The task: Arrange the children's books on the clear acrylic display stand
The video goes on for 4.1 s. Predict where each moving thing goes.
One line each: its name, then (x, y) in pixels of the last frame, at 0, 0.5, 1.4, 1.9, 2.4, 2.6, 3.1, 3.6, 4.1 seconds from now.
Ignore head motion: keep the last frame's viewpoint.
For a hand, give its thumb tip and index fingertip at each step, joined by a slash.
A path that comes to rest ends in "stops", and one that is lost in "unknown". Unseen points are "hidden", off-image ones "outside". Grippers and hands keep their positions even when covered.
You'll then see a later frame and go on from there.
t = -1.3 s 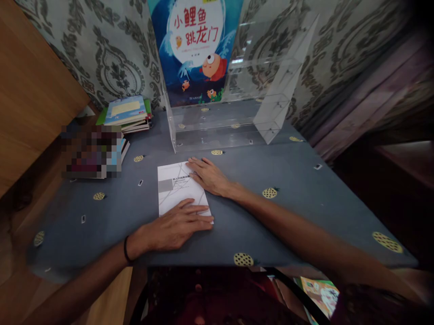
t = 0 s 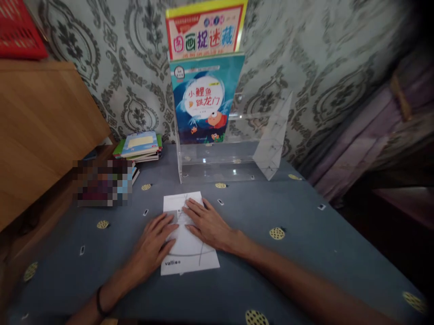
white Vatti manual booklet: (188, 232) (188, 232) (188, 232) (186, 217) (177, 214) (178, 213) (183, 182) (196, 140) (215, 86)
left hand: (172, 238)/(178, 226) (171, 222)/(173, 209) (163, 194)/(161, 191) (174, 208)/(179, 210) (161, 201)/(167, 200) (158, 196)/(165, 193) (157, 184)/(158, 184) (166, 154)/(167, 149) (184, 108)/(187, 101)
right hand: (186, 226)/(181, 210) (193, 214)/(189, 201) (191, 218)/(189, 202) (196, 219)/(189, 201) (195, 209)/(191, 201) (195, 201)/(194, 203) (195, 186)/(193, 190) (206, 157)/(206, 162) (232, 103)/(230, 108)

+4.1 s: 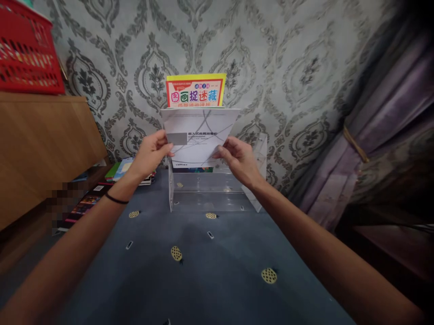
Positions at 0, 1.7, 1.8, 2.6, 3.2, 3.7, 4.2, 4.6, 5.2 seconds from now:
white Vatti manual booklet: (197, 140) (193, 149) (193, 149) (189, 166) stops
left hand: (176, 146)/(179, 140) (171, 149)/(170, 154) (171, 149)/(170, 154) (170, 162)/(169, 166) (170, 165)/(170, 168) (170, 163)/(169, 169) (170, 165)/(169, 171) (170, 164)/(169, 171) (168, 170)/(168, 173)
right hand: (216, 146)/(215, 148) (210, 155)/(208, 156) (210, 155)/(208, 156) (207, 169)/(209, 175) (209, 171)/(206, 171) (208, 170)/(206, 171) (210, 170)/(207, 173) (210, 171)/(207, 174) (213, 173)/(209, 171)

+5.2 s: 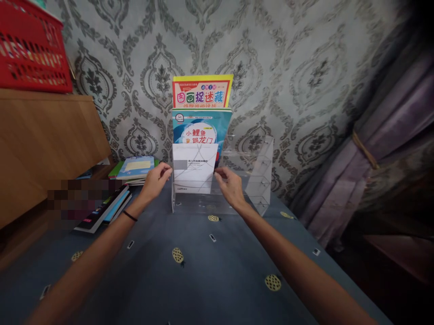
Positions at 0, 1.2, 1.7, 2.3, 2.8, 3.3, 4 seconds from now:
black and magenta book with fireworks cover: (99, 209) (84, 210) (77, 214) (86, 289) (122, 273) (169, 273) (172, 268)
left hand: (171, 170)/(171, 173) (97, 221)/(94, 210) (86, 220)/(87, 220) (145, 245)/(145, 242) (111, 252)/(111, 240) (143, 263)/(139, 260) (153, 249)/(155, 238)
right hand: (216, 175)/(213, 173) (190, 224)/(187, 227) (189, 225)/(188, 229) (189, 226)/(187, 229) (188, 228)/(186, 230) (180, 244)/(174, 245) (177, 252)/(168, 245)

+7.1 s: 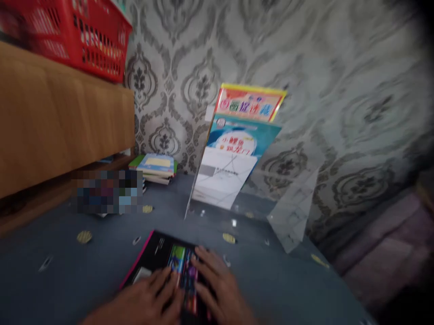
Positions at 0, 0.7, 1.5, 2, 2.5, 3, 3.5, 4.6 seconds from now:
right hand: (197, 284)/(189, 258) (157, 317)/(143, 283) (126, 302)/(119, 279) (143, 261)/(141, 243) (158, 258)/(147, 241) (201, 275)/(193, 251) (209, 277)/(200, 254) (216, 277)/(204, 250)

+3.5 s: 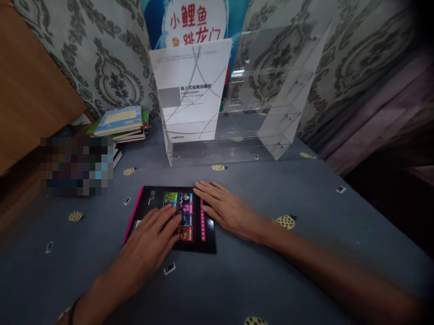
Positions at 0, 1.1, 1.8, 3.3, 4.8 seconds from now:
black and magenta book with fireworks cover: (173, 217) (175, 217) (179, 201) (185, 222) (183, 220)
left hand: (176, 233)/(183, 219) (182, 255)/(189, 217) (159, 208)/(163, 214) (155, 202)/(158, 199) (156, 203)/(161, 196)
right hand: (201, 206)/(191, 191) (205, 205)/(192, 187) (209, 200)/(196, 182) (176, 203)/(169, 201) (195, 186)/(187, 175)

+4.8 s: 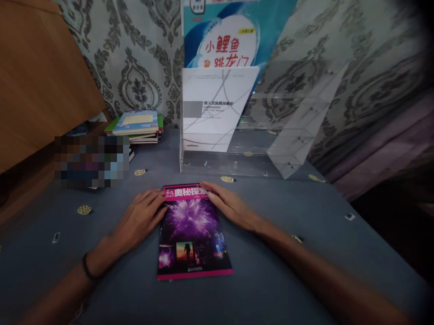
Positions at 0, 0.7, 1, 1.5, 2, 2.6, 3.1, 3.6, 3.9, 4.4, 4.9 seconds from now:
black and magenta book with fireworks cover: (192, 230) (192, 230) (192, 230) (192, 230) (192, 230) (192, 230) (192, 230) (190, 224) (197, 225) (192, 227) (216, 154)
left hand: (167, 206)/(171, 200) (206, 225)/(216, 214) (211, 252)/(227, 243) (205, 246)/(221, 243) (171, 215)/(188, 203) (171, 216)/(187, 204) (174, 208)/(177, 191) (171, 196)/(167, 184) (172, 195)/(170, 189) (174, 181)/(180, 180) (189, 113)/(189, 122)
right hand: (207, 194)/(198, 183) (212, 188)/(199, 182) (211, 189)/(198, 185) (206, 198)/(196, 188) (161, 307)/(150, 294) (203, 289)/(184, 260) (197, 222)/(190, 201) (203, 206)/(201, 188) (207, 201)/(208, 185) (214, 194)/(200, 191) (245, 128)/(243, 140)

